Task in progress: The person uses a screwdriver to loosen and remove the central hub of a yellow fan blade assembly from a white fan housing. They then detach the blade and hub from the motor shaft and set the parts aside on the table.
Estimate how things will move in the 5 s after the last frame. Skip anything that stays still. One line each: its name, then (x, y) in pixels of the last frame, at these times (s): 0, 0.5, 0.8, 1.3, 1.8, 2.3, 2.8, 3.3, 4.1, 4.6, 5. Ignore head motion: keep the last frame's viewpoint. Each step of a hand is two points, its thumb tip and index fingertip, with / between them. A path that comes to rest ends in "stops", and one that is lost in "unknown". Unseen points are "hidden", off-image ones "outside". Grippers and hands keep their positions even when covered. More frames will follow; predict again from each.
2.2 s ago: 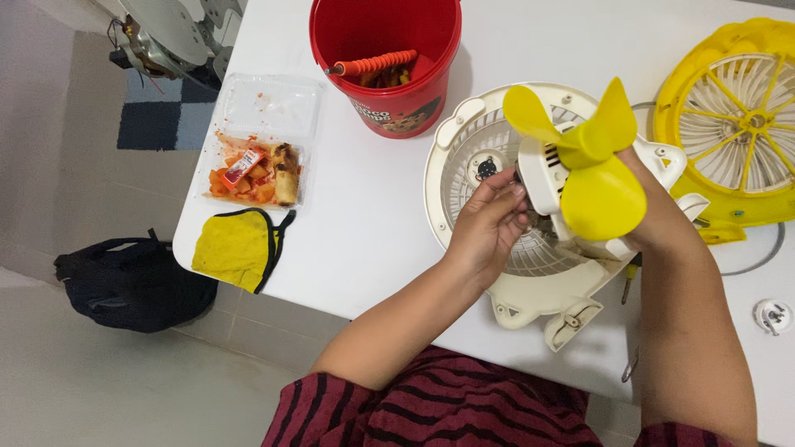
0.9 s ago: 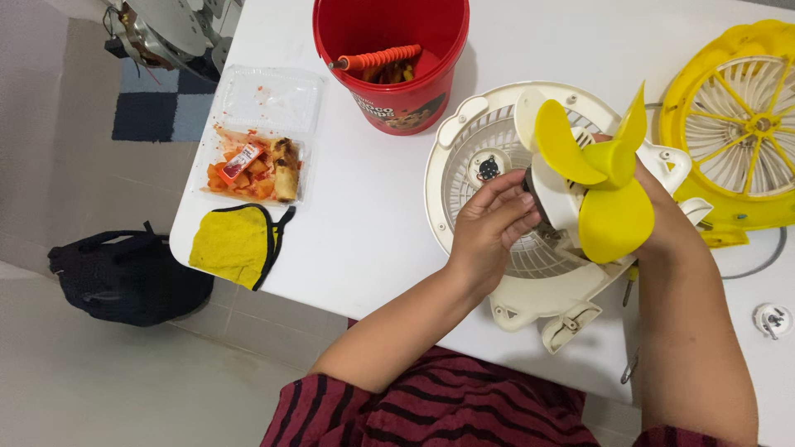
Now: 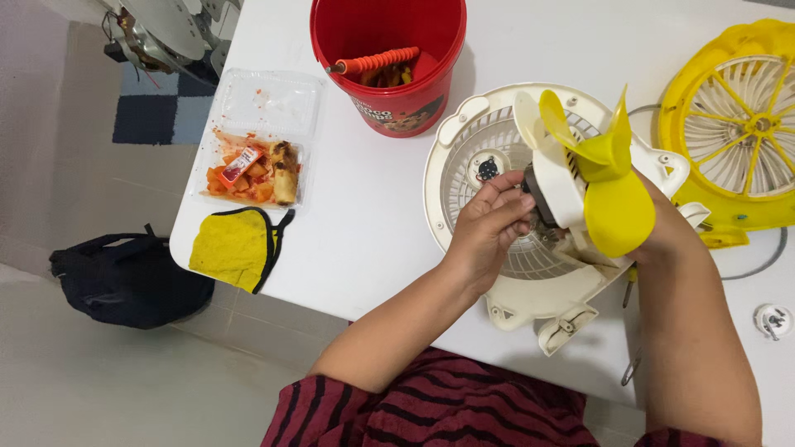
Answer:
yellow fan blade with white motor assembly: (596, 160) (599, 167) (590, 174) (554, 181) (552, 189) (539, 195) (535, 168) (555, 147) (580, 133) (584, 112) (566, 116)
left hand: (527, 202)/(524, 179) (523, 205)/(505, 186) (512, 201)/(516, 178) (523, 199)/(531, 186) (522, 203)/(528, 191) (531, 215)/(541, 199) (523, 197)/(528, 180) (532, 175)/(538, 174) (542, 165)/(547, 164) (486, 213)/(510, 183) (493, 226)/(510, 195)
right hand: (597, 176)/(579, 152) (594, 197)/(587, 147) (583, 208)/(582, 143) (571, 214)/(568, 167) (574, 206)/(565, 159) (571, 214)/(558, 161) (565, 242)/(593, 219) (588, 172)/(570, 146) (573, 151)/(554, 152) (584, 142)/(560, 133) (582, 135)/(554, 147)

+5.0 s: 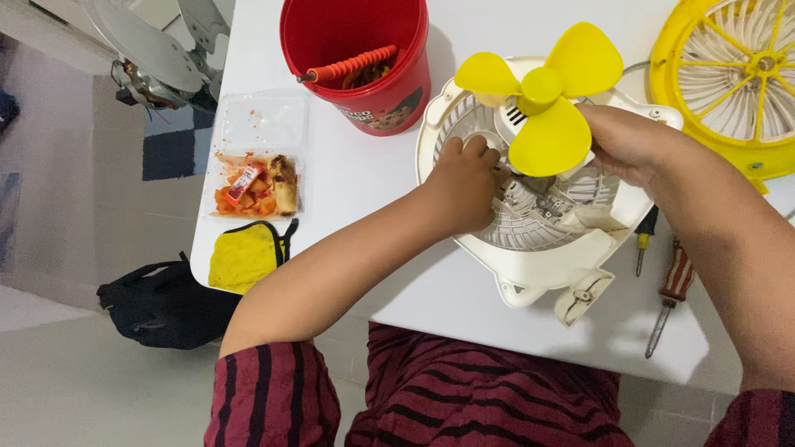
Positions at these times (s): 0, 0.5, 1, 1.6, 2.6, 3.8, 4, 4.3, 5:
yellow fan blade with white motor assembly: (540, 89) (537, 99) (525, 141) (541, 159) (552, 144) (559, 155) (558, 158) (557, 157) (542, 159)
left hand: (481, 209)/(496, 177) (498, 221)/(492, 208) (452, 268)/(452, 213) (437, 262)/(441, 221) (455, 227)/(453, 217) (456, 233)/(452, 220) (457, 233)/(454, 222) (459, 235)/(454, 224) (457, 244)/(453, 218)
right hand: (558, 106)/(535, 122) (551, 128)/(531, 137) (549, 161)/(541, 167) (553, 168)/(560, 162) (574, 157)/(568, 162) (577, 159)/(579, 163) (577, 160)/(580, 166) (583, 162)/(587, 155) (570, 163)/(583, 147)

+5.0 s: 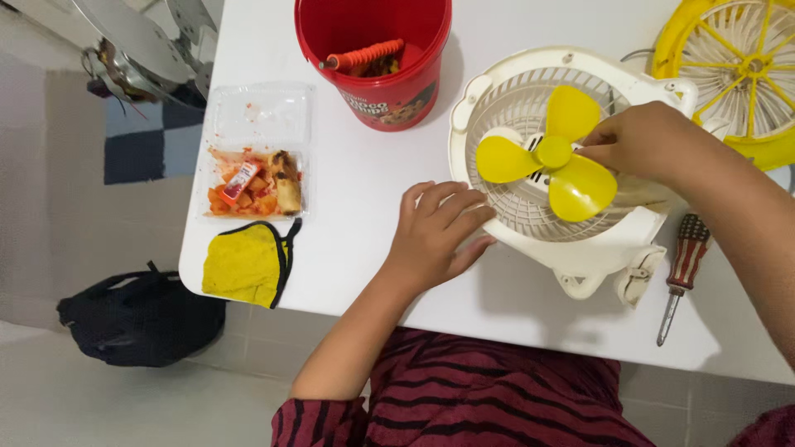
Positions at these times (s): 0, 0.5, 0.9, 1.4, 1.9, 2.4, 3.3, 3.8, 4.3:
yellow fan blade with white motor assembly: (554, 151) (548, 136) (544, 142) (543, 150) (546, 152) (554, 139) (548, 149) (548, 144) (544, 144)
white fan housing with grille: (562, 161) (543, 152) (543, 155) (545, 159) (545, 160) (553, 150) (552, 159) (553, 153) (550, 152)
left hand: (491, 237)/(489, 211) (513, 171)/(565, 90) (516, 174)/(554, 101) (527, 180)/(547, 125) (528, 183)/(546, 124) (528, 196)/(540, 120) (518, 148)/(534, 129) (511, 130)/(524, 120) (514, 153)/(523, 125)
right hand: (584, 155)/(594, 139) (600, 185)/(600, 158) (583, 190)/(590, 166) (575, 194)/(592, 152) (582, 180)/(597, 153) (600, 160)/(602, 135) (589, 172)/(582, 156) (580, 180)/(584, 160) (583, 183)/(580, 158)

